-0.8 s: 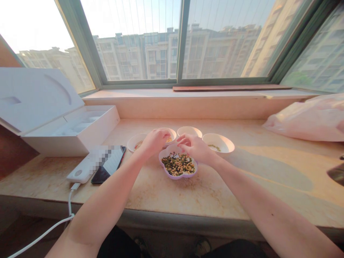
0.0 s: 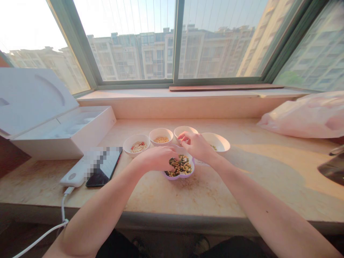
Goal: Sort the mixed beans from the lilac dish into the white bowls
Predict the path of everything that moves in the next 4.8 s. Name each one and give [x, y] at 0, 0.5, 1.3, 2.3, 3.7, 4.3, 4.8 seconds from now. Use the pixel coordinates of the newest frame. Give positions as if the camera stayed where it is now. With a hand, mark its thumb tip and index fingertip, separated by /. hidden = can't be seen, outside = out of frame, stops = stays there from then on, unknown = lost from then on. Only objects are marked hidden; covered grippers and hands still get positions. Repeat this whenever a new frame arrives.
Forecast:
left hand: [172, 166]/[174, 167] [169, 158]/[175, 164] [169, 153]/[180, 158] [160, 139]/[164, 142] [172, 152]/[177, 156] [177, 162]/[179, 169] [177, 160]/[182, 163]

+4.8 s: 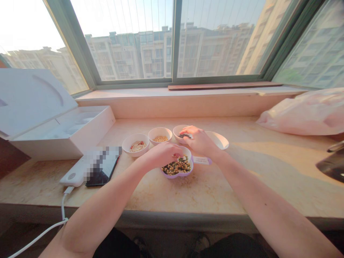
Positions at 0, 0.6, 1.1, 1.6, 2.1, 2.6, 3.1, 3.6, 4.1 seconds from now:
small yellow bean: [182, 153] [166, 135] hidden hidden hidden hidden hidden hidden hidden
small black bean: hidden hidden hidden hidden hidden hidden [164, 154] [185, 131] hidden
left hand: [176, 159]/[181, 162] [162, 137]/[165, 142] [159, 139]/[159, 146] [161, 138]/[162, 144] [162, 138]/[164, 143] [162, 139]/[163, 144] [162, 140]/[163, 146] [168, 151]/[175, 155] [173, 158]/[178, 166]
right hand: [185, 137]/[179, 136] [175, 149]/[170, 148] [166, 173]/[162, 162] [168, 163]/[164, 164] [173, 159]/[163, 159] [171, 158]/[162, 160] [170, 156]/[163, 159] [186, 131]/[185, 134] [185, 134]/[183, 136]

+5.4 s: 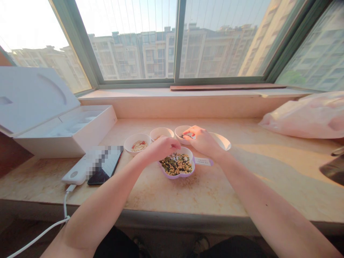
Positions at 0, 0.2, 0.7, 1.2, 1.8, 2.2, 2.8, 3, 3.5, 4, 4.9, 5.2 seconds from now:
small yellow bean: [180, 148] [168, 135] hidden hidden hidden hidden hidden hidden hidden hidden hidden hidden
small black bean: hidden hidden hidden hidden [168, 160] [180, 139] hidden hidden hidden hidden hidden hidden
small yellow bean: hidden hidden hidden hidden hidden hidden hidden hidden [183, 159] [183, 151] hidden hidden
left hand: [175, 148]/[177, 152] [165, 137]/[168, 141] [161, 139]/[163, 144] [163, 141]/[164, 145] [163, 140]/[165, 143] [169, 138]/[174, 139] unknown
right hand: [186, 136]/[183, 136] [181, 141]/[177, 142] [168, 173]/[164, 162] [167, 163]/[169, 165] [170, 160]/[169, 163] [184, 137]/[182, 143] [189, 136]/[186, 137] [187, 136]/[185, 138] [187, 137]/[184, 139] [187, 137]/[184, 138] [175, 173]/[169, 164] [175, 163]/[174, 166]

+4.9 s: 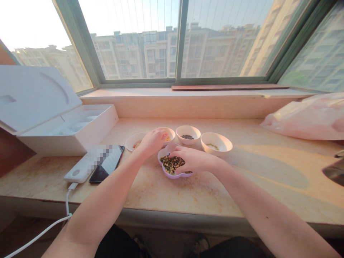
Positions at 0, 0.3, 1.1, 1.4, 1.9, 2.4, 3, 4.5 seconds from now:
small black bean: hidden hidden [172, 159] [178, 140] hidden hidden hidden hidden
left hand: [164, 138]/[166, 142] [166, 138]/[168, 141] [168, 138]/[169, 143] [170, 137]/[175, 139] [176, 160]/[179, 164] [173, 157]/[182, 164] [174, 153]/[186, 155] [162, 136]/[169, 134]
right hand: [176, 173]/[170, 163] [176, 163]/[175, 166] [172, 159]/[173, 165] [181, 140]/[175, 142] [189, 135]/[184, 137] [187, 137]/[184, 138] [187, 136]/[184, 137] [177, 154]/[176, 154]

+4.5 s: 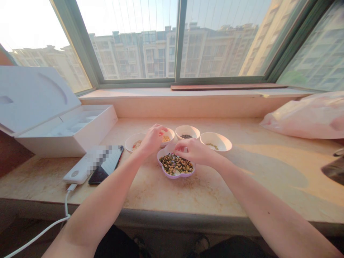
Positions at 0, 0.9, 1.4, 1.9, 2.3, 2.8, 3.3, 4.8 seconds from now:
left hand: [162, 136]/[169, 134] [164, 137]/[170, 136] [162, 136]/[170, 135] [168, 139]/[175, 141] [167, 156]/[171, 163] [168, 159]/[168, 165] [169, 160]/[171, 165] [162, 156]/[161, 160]
right hand: [176, 154]/[175, 154] [177, 162]/[172, 167] [173, 158]/[171, 162] unknown

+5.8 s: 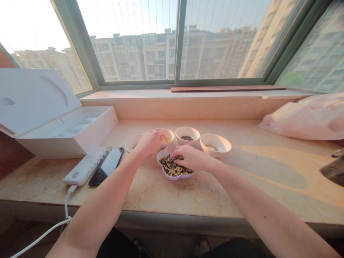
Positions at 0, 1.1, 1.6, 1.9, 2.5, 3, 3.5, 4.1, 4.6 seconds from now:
small black bean: hidden [172, 159] [190, 137] hidden hidden hidden hidden hidden hidden
small yellow bean: hidden hidden hidden hidden hidden [183, 157] [162, 141] hidden hidden
left hand: [162, 139]/[164, 141] [165, 141]/[166, 146] [169, 144]/[174, 148] [179, 166]/[179, 167] [181, 165]/[180, 170] [180, 157]/[178, 162] [161, 138]/[160, 144] stops
right hand: [177, 161]/[170, 163] [175, 159]/[176, 163] [189, 138]/[192, 142] [194, 136]/[192, 137] [190, 136]/[189, 138] [190, 137]/[188, 138] [182, 157]/[176, 159] [177, 164]/[172, 165] [173, 164]/[174, 167]

